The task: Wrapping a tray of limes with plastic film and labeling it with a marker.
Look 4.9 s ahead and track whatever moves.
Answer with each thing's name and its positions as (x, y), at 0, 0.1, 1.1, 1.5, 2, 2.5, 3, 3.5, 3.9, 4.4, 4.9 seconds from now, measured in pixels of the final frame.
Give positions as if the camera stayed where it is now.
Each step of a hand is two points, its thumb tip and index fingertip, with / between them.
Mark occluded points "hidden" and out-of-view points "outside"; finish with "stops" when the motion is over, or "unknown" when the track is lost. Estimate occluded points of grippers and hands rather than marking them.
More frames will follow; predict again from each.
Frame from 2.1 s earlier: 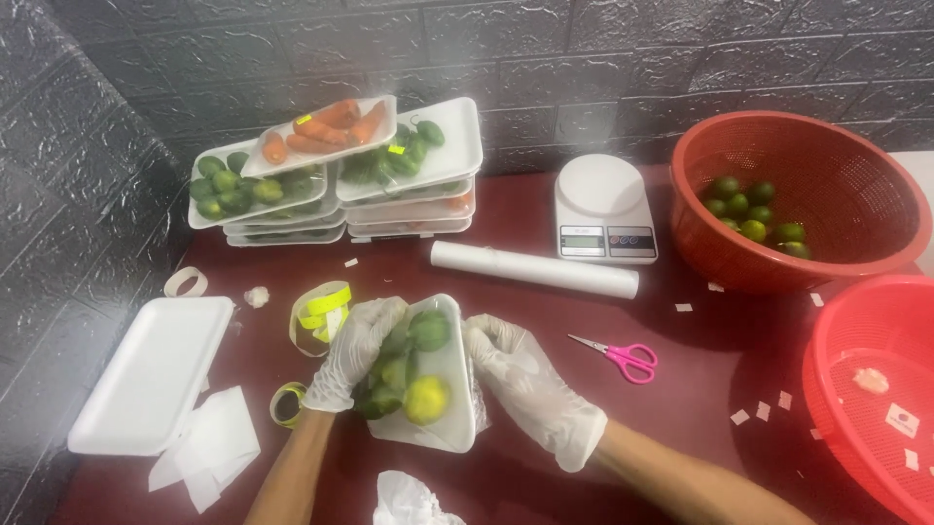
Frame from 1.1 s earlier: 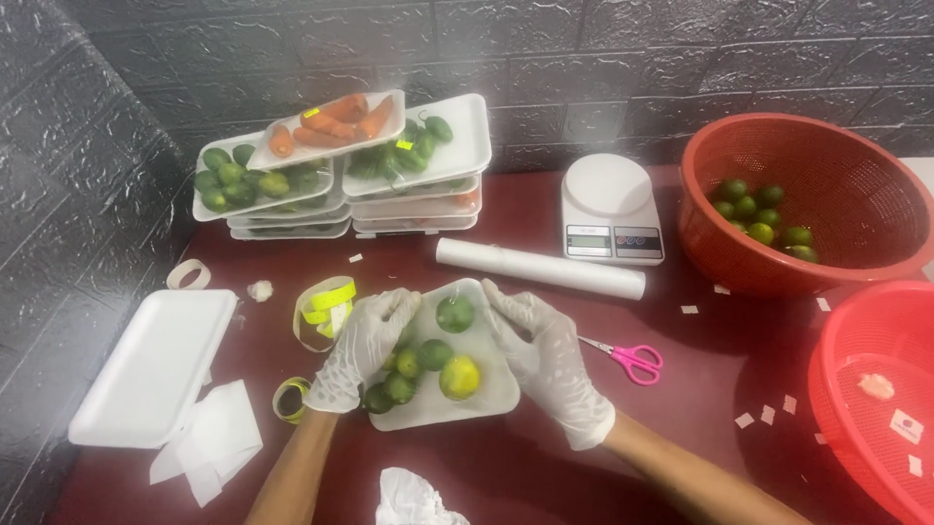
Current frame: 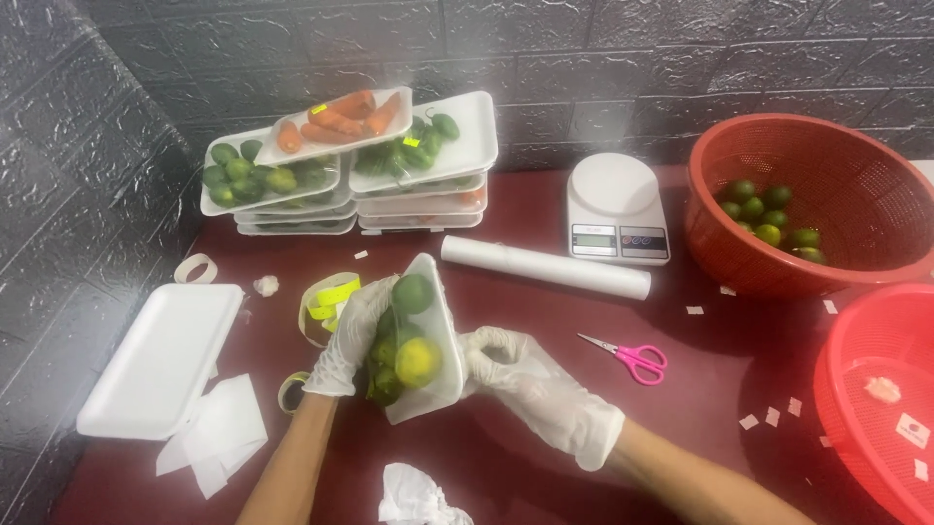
white foam tray of limes wrapped in film: (419, 341) (420, 342) (431, 326) (435, 339) (448, 350) (472, 354) (470, 317) (465, 319) (474, 322) (435, 290) (431, 290)
left hand: (402, 280)/(397, 304) (402, 280)/(401, 304) (393, 275)/(399, 300) (402, 286)/(410, 297) (427, 295)/(452, 309) (441, 292)/(470, 304) (414, 284)/(435, 284) (408, 277)/(424, 278) (417, 282)/(431, 284) (370, 276)/(398, 267) (358, 284)/(385, 272)
right hand: (463, 359)/(464, 374) (463, 354)/(466, 374) (480, 322)/(473, 294) (488, 289)/(480, 282) (509, 260)/(491, 285) (525, 254)/(509, 277) (522, 239)/(492, 245) (492, 250)/(473, 257) (507, 254)/(486, 265) (488, 257)/(475, 264) (502, 286)/(486, 269)

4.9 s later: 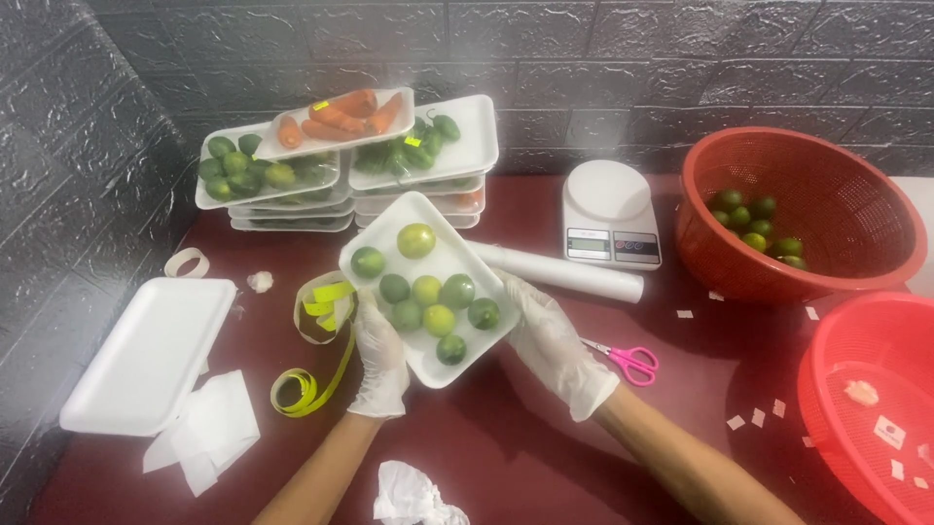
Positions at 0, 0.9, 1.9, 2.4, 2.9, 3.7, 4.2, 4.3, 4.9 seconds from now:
white foam tray of limes wrapped in film: (429, 289) (469, 290) (446, 265) (477, 287) (491, 338) stops
roll of neon yellow labels: (321, 331) (321, 331) (321, 331) (321, 331) (321, 331) (312, 328) (202, 396) (186, 410) (245, 393)
pink-handled scissors: (623, 357) (623, 357) (623, 357) (617, 367) (613, 366) (596, 374) stops
left hand: (357, 281)/(383, 270) (372, 270)/(405, 254) (365, 274)/(377, 264) (399, 290)/(405, 279) (438, 309)/(433, 324) (327, 272)/(316, 277) (320, 262)/(324, 255) (331, 269)/(331, 258) (369, 350)/(380, 330)
right hand: (500, 285)/(484, 269) (549, 253)/(509, 269) (527, 261)/(526, 256) (547, 247)/(527, 258) (519, 277)/(520, 309) (541, 293)/(562, 299) (412, 356)/(417, 325) (382, 362)/(394, 334) (413, 201)/(421, 215)

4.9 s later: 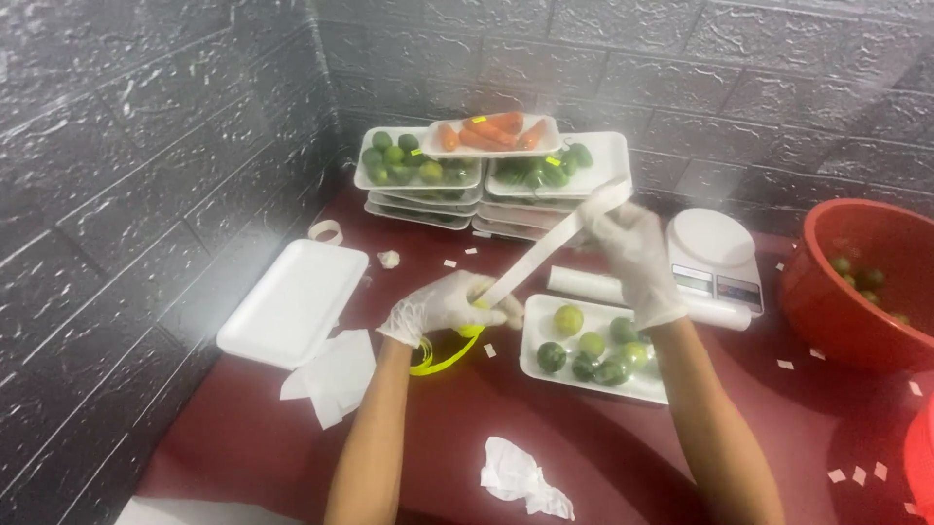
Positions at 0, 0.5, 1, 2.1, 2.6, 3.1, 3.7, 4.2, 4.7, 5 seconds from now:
roll of neon yellow labels: (468, 324) (476, 313) (475, 321) (438, 331) (432, 339) stops
small yellow label sticker: hidden hidden (517, 265) (627, 352) stops
left hand: (517, 326)/(521, 313) (513, 266)/(522, 267) (512, 279)/(524, 262) (454, 260)/(444, 253) (434, 255)/(431, 235) (414, 264)/(415, 255) (411, 273)/(395, 292) (455, 251)/(446, 280) (526, 294)/(526, 271) (486, 252)/(487, 226)
right hand: (578, 205)/(576, 219) (586, 258)/(597, 287) (519, 280)/(523, 257) (637, 367)/(630, 349) (691, 395)/(685, 375) outside outside/(543, 503) (663, 504)/(670, 463) (672, 498)/(673, 473) (675, 498)/(677, 470)

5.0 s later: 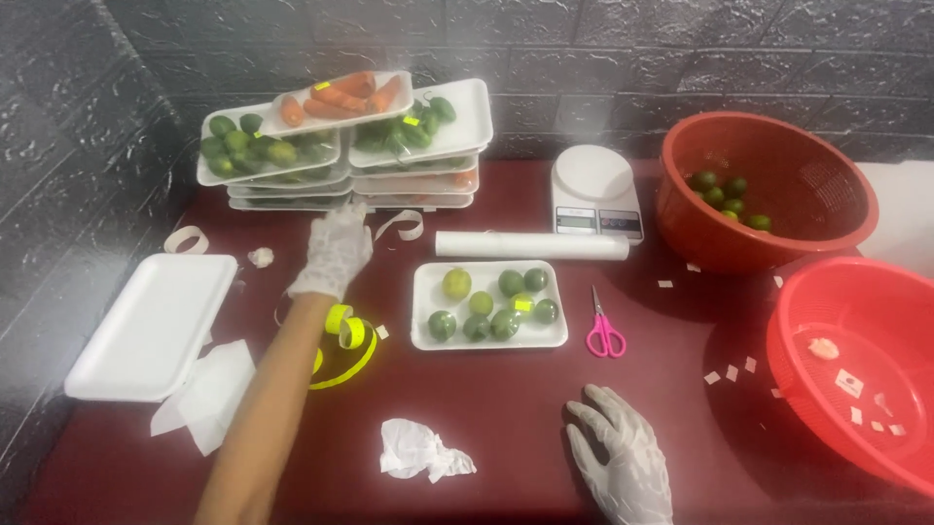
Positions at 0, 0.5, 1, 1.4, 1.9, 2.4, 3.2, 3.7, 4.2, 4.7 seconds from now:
black marker with white end: hidden hidden (404, 227) (394, 223) (572, 467) (650, 391) (579, 316) stops
left hand: (370, 229)/(367, 202) (374, 227)/(372, 200) (370, 224)/(358, 212) (362, 233)/(356, 236) (506, 429)/(536, 433) (412, 297)/(445, 279) (412, 319)/(411, 307) (418, 334)/(406, 335) stops
right hand: (571, 432)/(571, 406) (573, 432)/(571, 409) (571, 431)/(570, 407) (571, 432)/(571, 408) (551, 452)/(542, 400) (604, 360)/(585, 343) (533, 303)/(532, 300) (530, 306)/(533, 311) stops

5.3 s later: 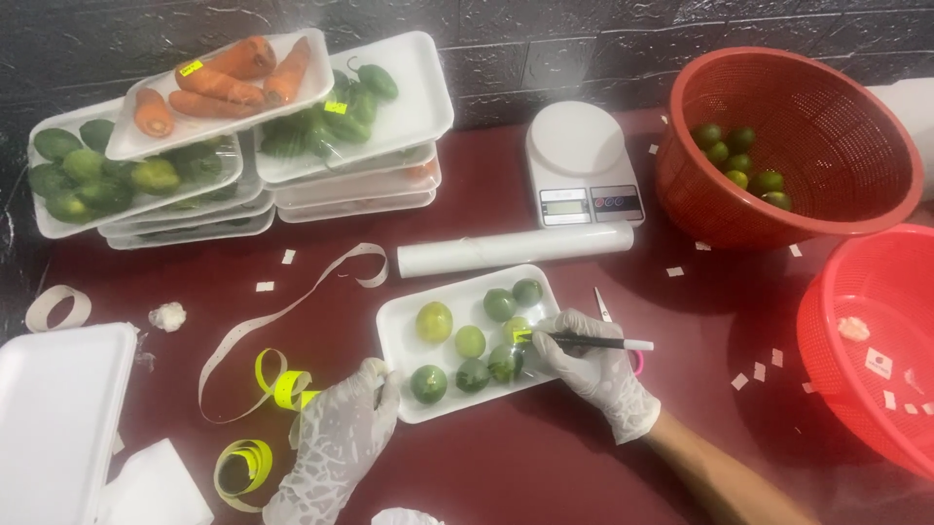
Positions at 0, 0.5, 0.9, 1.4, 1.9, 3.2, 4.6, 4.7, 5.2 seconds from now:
black marker with white end: (590, 341) (583, 342) (584, 344) (588, 340) (593, 335) (570, 425) (370, 325) (368, 306) (368, 303)
left hand: (392, 382)/(379, 383) (393, 381)/(379, 386) (393, 380)/(379, 383) (393, 382)/(379, 384) (394, 381)/(380, 386) (423, 397)/(417, 370) (353, 357)/(357, 341) (343, 344)/(339, 340) (391, 364)/(371, 331)
right hand: (536, 335)/(536, 341) (531, 337)/(532, 345) (533, 339)/(538, 350) (536, 334)/(539, 342) (539, 330)/(546, 344) (512, 400)/(512, 392) (536, 330)/(535, 326) (555, 312)/(554, 307) (565, 307)/(568, 271)

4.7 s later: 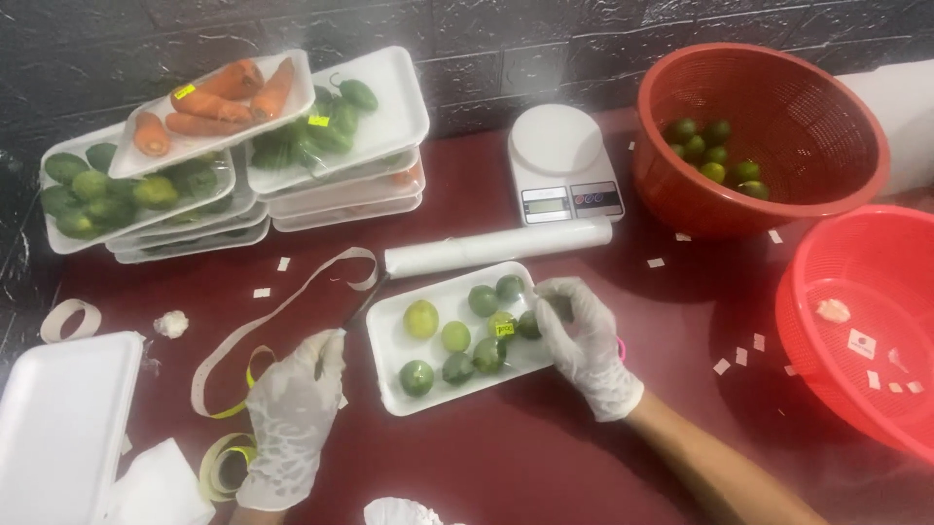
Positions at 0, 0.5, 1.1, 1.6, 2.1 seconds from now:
white foam tray of limes wrapped in film: (458, 337) (466, 340) (469, 335) (437, 344) (369, 286)
small yellow label sticker: (505, 328) (505, 328) (516, 336) (477, 355) (400, 290)
left hand: (337, 343)/(333, 340) (384, 361)/(364, 330) (356, 353)/(377, 316) (327, 355)/(377, 317) (252, 310)/(283, 279)
right hand: (534, 303)/(533, 299) (545, 299)/(549, 265) (555, 292)/(534, 282) (537, 326)/(505, 296) (507, 354)/(498, 317)

